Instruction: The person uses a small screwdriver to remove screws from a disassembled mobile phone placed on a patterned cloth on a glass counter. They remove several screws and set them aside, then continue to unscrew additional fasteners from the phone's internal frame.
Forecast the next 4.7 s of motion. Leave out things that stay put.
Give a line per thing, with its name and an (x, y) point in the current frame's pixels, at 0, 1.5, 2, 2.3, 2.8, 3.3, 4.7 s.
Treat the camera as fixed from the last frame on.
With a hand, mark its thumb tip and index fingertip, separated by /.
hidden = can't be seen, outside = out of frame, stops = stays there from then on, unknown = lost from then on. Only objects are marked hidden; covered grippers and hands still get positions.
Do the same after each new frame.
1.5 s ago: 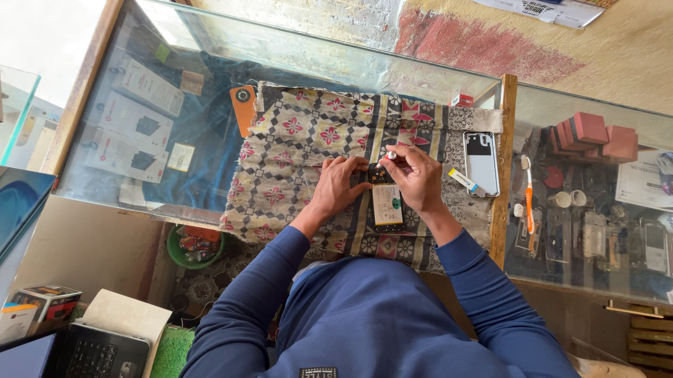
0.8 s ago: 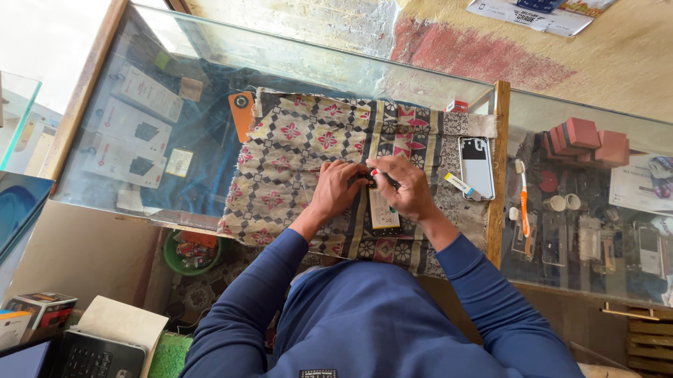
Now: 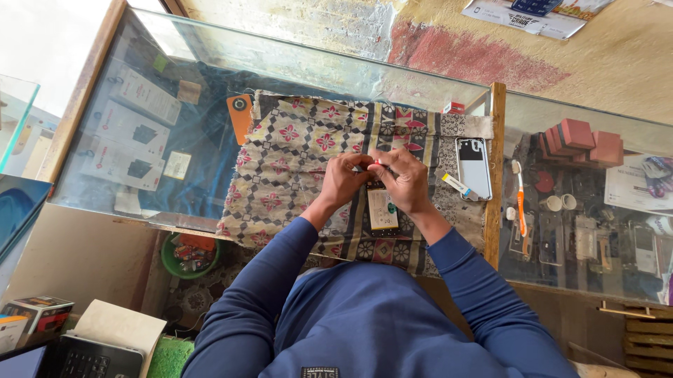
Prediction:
small red and white screwdriver: (376, 165) (376, 167) (374, 165) (376, 163) (380, 160) (386, 154) (387, 156)
left hand: (374, 173)/(372, 163) (370, 175)/(374, 168) (373, 173)/(374, 161) (374, 172)/(368, 162) (373, 173)/(369, 156) (369, 179)/(359, 172) (366, 166)/(359, 169)
right hand: (370, 168)/(373, 150) (375, 171)/(363, 154) (375, 166)/(371, 156) (373, 167)/(373, 151) (374, 164)/(376, 146) (381, 156)/(385, 138) (384, 159)/(386, 143)

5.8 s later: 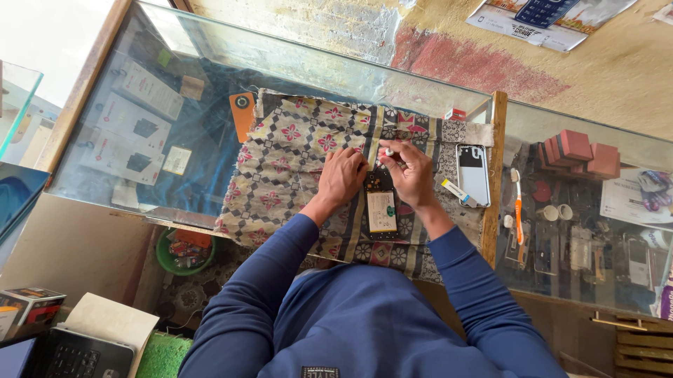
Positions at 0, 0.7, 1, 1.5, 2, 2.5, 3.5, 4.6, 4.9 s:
small red and white screwdriver: (385, 154) (384, 153) (382, 156) (386, 150) (394, 152) (401, 161) (419, 153) (449, 173) (394, 183)
left hand: (367, 167)/(363, 165) (368, 168)/(364, 166) (369, 170)/(365, 169) (372, 170)/(368, 170) (373, 171)/(369, 170) (381, 166)/(374, 166) (375, 156)/(368, 156) (425, 156)/(423, 151) (362, 205)/(352, 171)
right hand: (381, 154)/(380, 141) (374, 156)/(376, 138) (380, 161)/(378, 145) (383, 155)/(381, 139) (395, 150)/(392, 136) (403, 167)/(397, 160) (406, 148)/(408, 153) (436, 176)/(437, 175) (387, 183)/(388, 182)

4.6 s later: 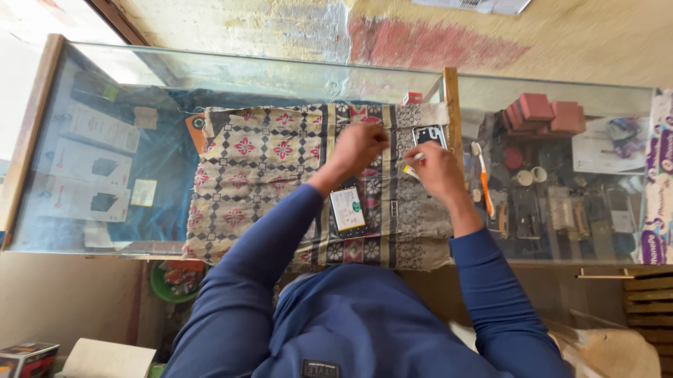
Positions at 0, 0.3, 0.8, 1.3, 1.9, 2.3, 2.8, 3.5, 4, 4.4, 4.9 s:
small red and white screwdriver: (417, 156) (367, 175) (361, 165) (433, 145) (388, 152) (356, 152) (383, 169) (372, 182) (369, 135) (361, 175) (356, 180)
white and black phone back cover: (431, 144) (431, 144) (431, 144) (430, 152) (391, 142) (358, 138) (356, 143) (356, 143) (352, 142) (355, 142) (358, 142)
left hand: (390, 143)/(387, 139) (337, 203)/(321, 171) (340, 202)/(330, 174) (338, 197)/(331, 175) (319, 166)/(299, 135) (324, 169)/(298, 132) (347, 205)/(341, 186) (358, 229)/(333, 177) (340, 188)/(340, 169) (345, 182)/(346, 171) (334, 141)/(340, 131)
right hand: (405, 162)/(407, 160) (359, 177)/(361, 176) (353, 166)/(358, 167) (427, 143)/(425, 144) (387, 153)/(389, 154) (353, 144)/(350, 149) (375, 171)/(376, 171) (367, 187)/(373, 185) (359, 139)/(365, 139) (353, 187)/(361, 177) (358, 181)/(357, 178)

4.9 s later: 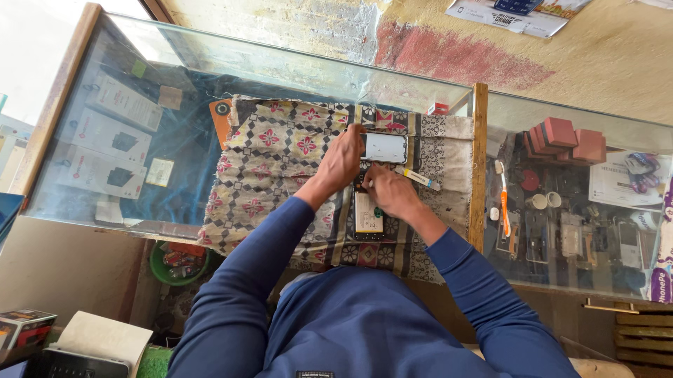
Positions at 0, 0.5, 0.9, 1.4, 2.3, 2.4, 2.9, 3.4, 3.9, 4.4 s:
small red and white screwdriver: (370, 184) (402, 153) (423, 201) (408, 225) (406, 228) (404, 228) (389, 233) (393, 233) stops
left hand: (354, 143)/(361, 134) (347, 165)/(342, 151) (351, 235)/(348, 216) (369, 244)/(368, 215) (368, 244)/(367, 215) (368, 244)/(367, 215) (367, 244)/(367, 214) (378, 239)/(384, 229) (378, 236)/(388, 230) (385, 235)/(389, 228)
right hand: (372, 186)/(371, 182) (391, 151)/(395, 152) (426, 194)/(430, 174) (401, 225)/(408, 214) (397, 228)/(404, 219) (396, 228)/(402, 218) (388, 236)/(384, 223) (390, 235)/(389, 218) stops

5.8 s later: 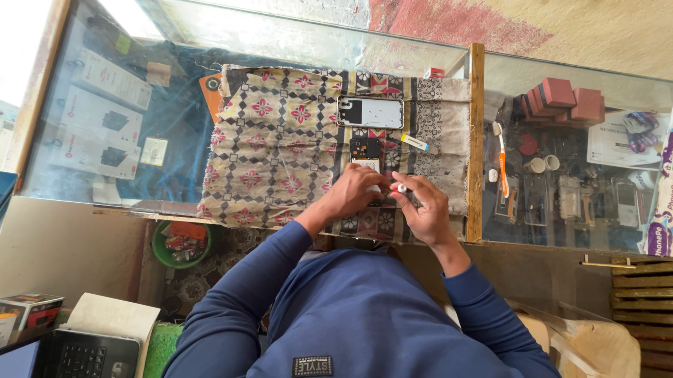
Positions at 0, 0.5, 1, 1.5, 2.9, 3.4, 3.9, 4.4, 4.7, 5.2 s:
small red and white screwdriver: (397, 189) (398, 193) (427, 181) (420, 182) (410, 175) stops
left hand: (383, 197)/(387, 186) (381, 198)/(377, 199) (387, 197)/(378, 195) (376, 198)/(376, 195) (298, 52)/(294, 51) (384, 121)/(392, 112) (284, 23)/(286, 25) outside (405, 129)/(400, 113) (437, 172)/(443, 161)
right hand: (393, 194)/(393, 173) (402, 195)/(393, 181) (432, 178)/(433, 163) (425, 176)/(428, 161) (306, 191)/(306, 183) (304, 194)/(269, 160) (324, 202)/(327, 193) (338, 264)/(328, 270) (416, 52)/(415, 41) (377, 65)/(377, 70)

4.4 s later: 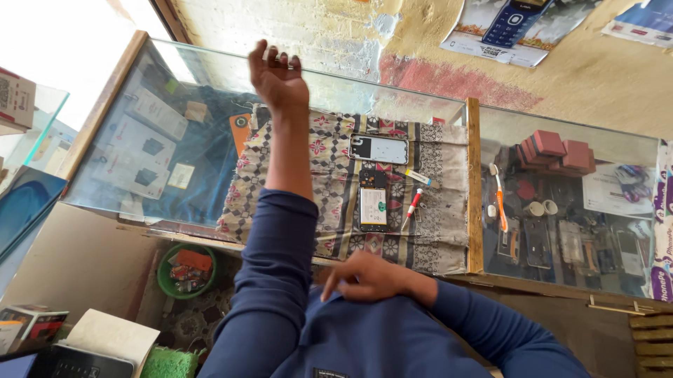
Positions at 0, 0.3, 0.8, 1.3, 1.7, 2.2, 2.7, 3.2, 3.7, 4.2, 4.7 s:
small red and white screwdriver: (413, 205) (413, 205) (413, 205) (413, 205) (415, 201) (391, 211) (390, 210) (381, 218) (375, 217) (378, 216) (381, 215)
left hand: (260, 40)/(263, 41) (410, 166)/(405, 151) (439, 204)/(445, 195) (390, 239)/(401, 229) (369, 238)/(368, 213) (365, 241)/(363, 228) unknown
right hand: (342, 290)/(332, 297) (419, 100)/(418, 91) (386, 110)/(385, 115) (450, 122)/(452, 137) (407, 202)/(425, 192) (389, 222)/(397, 205) (388, 222)/(397, 205) (376, 232)/(377, 217) (370, 229)/(370, 214) (373, 230)/(370, 218) (379, 225)/(377, 210)

